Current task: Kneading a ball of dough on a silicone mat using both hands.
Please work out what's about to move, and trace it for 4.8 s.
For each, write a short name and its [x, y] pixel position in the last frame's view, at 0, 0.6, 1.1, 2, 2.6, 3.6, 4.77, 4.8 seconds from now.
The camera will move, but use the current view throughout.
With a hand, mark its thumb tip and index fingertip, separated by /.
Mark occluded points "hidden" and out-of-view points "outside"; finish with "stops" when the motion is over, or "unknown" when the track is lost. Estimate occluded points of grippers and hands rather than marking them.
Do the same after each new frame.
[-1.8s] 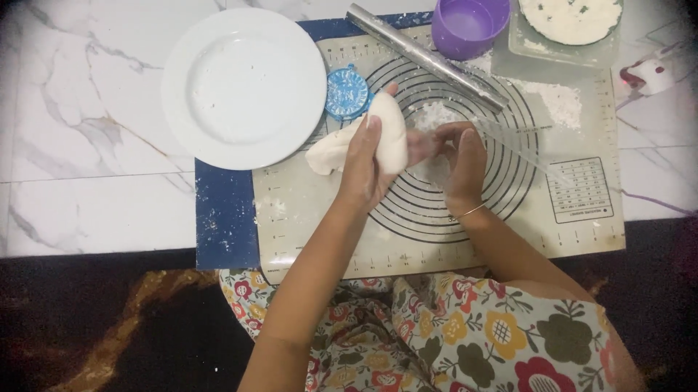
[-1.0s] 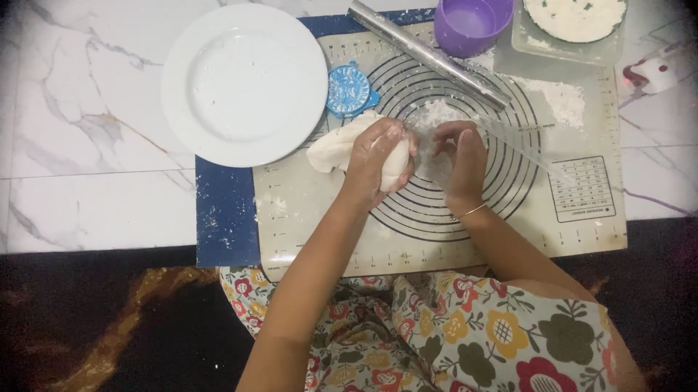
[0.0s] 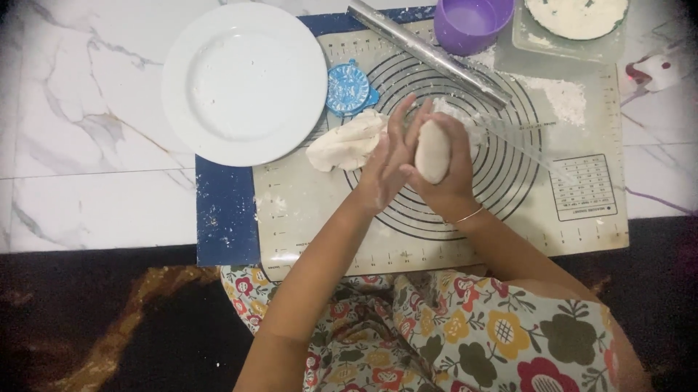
small ball of white dough: [433, 151] [444, 158] [437, 169] [446, 159] [431, 147] [438, 175] hidden hidden
left hand: [378, 135]/[417, 93] [371, 127]/[419, 88] [365, 127]/[411, 89] [361, 120]/[404, 87] [349, 125]/[389, 87] [351, 121]/[390, 87] [348, 130]/[387, 102] [348, 130]/[387, 103]
right hand: [398, 167]/[436, 117] [420, 159]/[433, 136] [420, 164]/[417, 155] [435, 145]/[422, 154] [429, 139]/[427, 124] [438, 136]/[435, 171] [409, 173]/[430, 187] [414, 178]/[434, 189]

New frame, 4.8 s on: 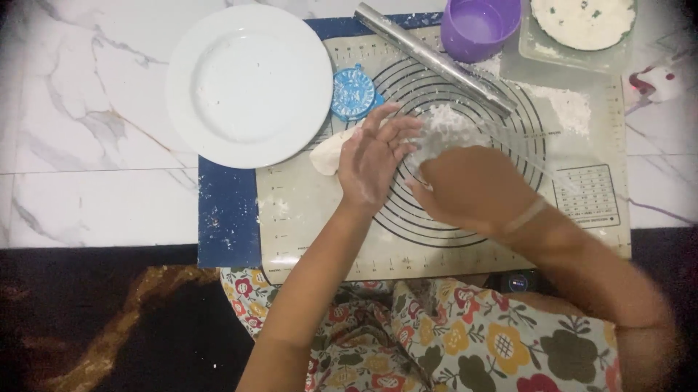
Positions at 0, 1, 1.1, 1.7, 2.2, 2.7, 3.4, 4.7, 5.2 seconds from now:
small ball of white dough: hidden [409, 143] [409, 149] [411, 159] [399, 173] [399, 165] [393, 167] [431, 137] [439, 137]
left hand: [356, 129]/[396, 102] [369, 124]/[408, 105] [378, 122]/[407, 103] [400, 123]/[422, 132] [391, 125]/[415, 167] [400, 130]/[408, 170] [400, 165]/[403, 154] [370, 149]/[380, 114] [376, 144]/[385, 118]
right hand: [422, 179]/[442, 191] [393, 135]/[397, 116] [421, 141]/[412, 116] [426, 150]/[431, 130] [441, 131]/[434, 133] [416, 124]/[395, 133] [393, 152]/[365, 126] [422, 96]/[418, 140] [437, 96]/[435, 138]

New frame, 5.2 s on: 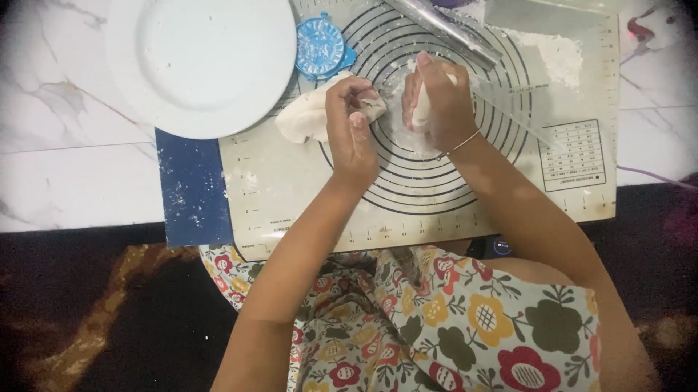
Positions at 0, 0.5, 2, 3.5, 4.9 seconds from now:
small ball of white dough: [426, 102] [432, 95] [506, 80] [427, 126] [398, 118]
large elongated lump of dough: [314, 111] [352, 109] [414, 70] [416, 62] [416, 62]
left hand: [358, 111]/[368, 83] [359, 158]/[348, 77] [407, 100]/[412, 38] [386, 94]/[392, 98] [364, 85]/[391, 80]
right hand: [424, 56]/[422, 105] [450, 66]/[434, 81] [534, 77]/[518, 57] [421, 80]/[420, 121] [410, 101]/[418, 88]

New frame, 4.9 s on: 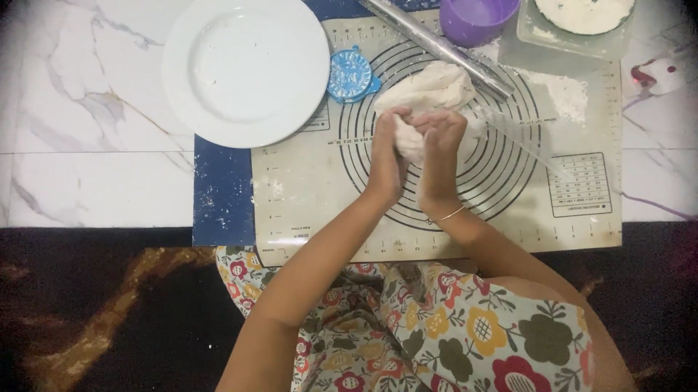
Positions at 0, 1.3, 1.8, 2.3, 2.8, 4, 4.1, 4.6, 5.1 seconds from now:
small ball of white dough: [410, 140] [386, 143] [376, 118] [383, 129] [397, 140] [394, 146] [392, 146] [383, 146] [382, 146]
left hand: [380, 109]/[406, 106] [356, 103]/[395, 138] [352, 94]/[381, 93] [360, 92]/[394, 101] [383, 101]/[411, 131] [365, 116]/[400, 135] [373, 111]/[399, 136] [366, 101]/[391, 115] [362, 96]/[390, 118]
right hand: [423, 126]/[431, 115] [473, 124]/[443, 123] [480, 119]/[450, 121] [471, 119]/[444, 123] [471, 120]/[438, 127] [415, 155]/[407, 134] [423, 149]/[408, 134] [435, 139]/[412, 134] [433, 139]/[407, 137]

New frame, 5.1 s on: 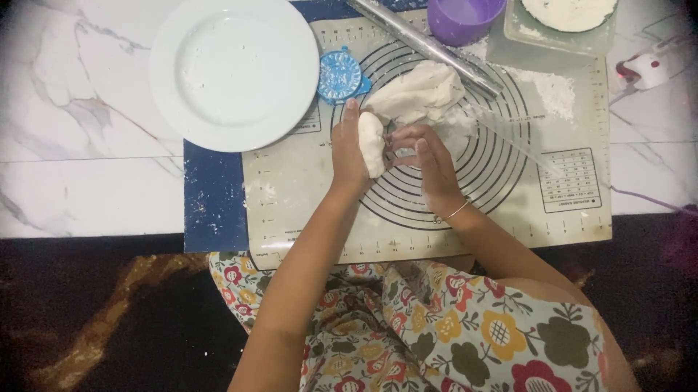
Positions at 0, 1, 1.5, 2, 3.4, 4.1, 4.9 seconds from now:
small ball of white dough: [372, 144] [403, 137] [420, 153] [431, 171] [426, 179] [418, 156] [432, 170]
left hand: [350, 93]/[379, 115] [336, 117]/[356, 95] [335, 108]/[364, 95] [341, 105]/[375, 101] [350, 107]/[385, 108] [344, 107]/[381, 111] [351, 105]/[386, 113]
right hand: [424, 136]/[397, 134] [428, 129]/[402, 121] [439, 124]/[417, 134] [452, 125]/[431, 161] [435, 127]/[427, 170] [418, 136]/[414, 138] [472, 121]/[430, 146]

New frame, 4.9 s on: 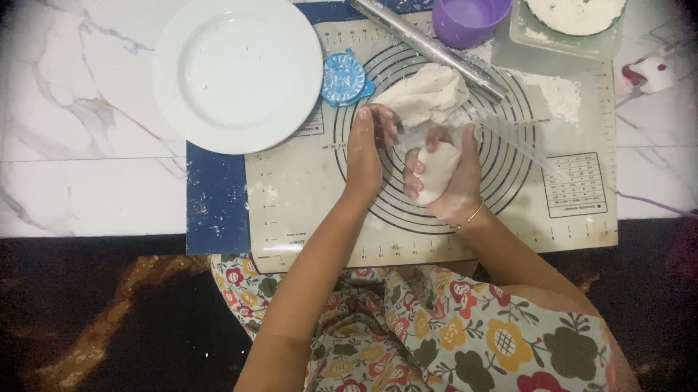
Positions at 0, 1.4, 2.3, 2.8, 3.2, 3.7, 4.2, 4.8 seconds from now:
small ball of white dough: [436, 172] [431, 180] [418, 154] [396, 144] stops
left hand: [355, 107]/[391, 115] [368, 108]/[398, 121] [412, 133]/[438, 138] [393, 114]/[412, 112] [397, 127]/[409, 109] [400, 128]/[406, 116] [396, 125]/[400, 117] [395, 127]/[400, 117]
right hand: [477, 124]/[435, 148] [441, 134]/[434, 163] [412, 171]/[419, 132] [403, 171]/[408, 126] [411, 165]/[410, 130] [412, 164]/[411, 133] [416, 161]/[413, 133] [415, 159]/[414, 133]

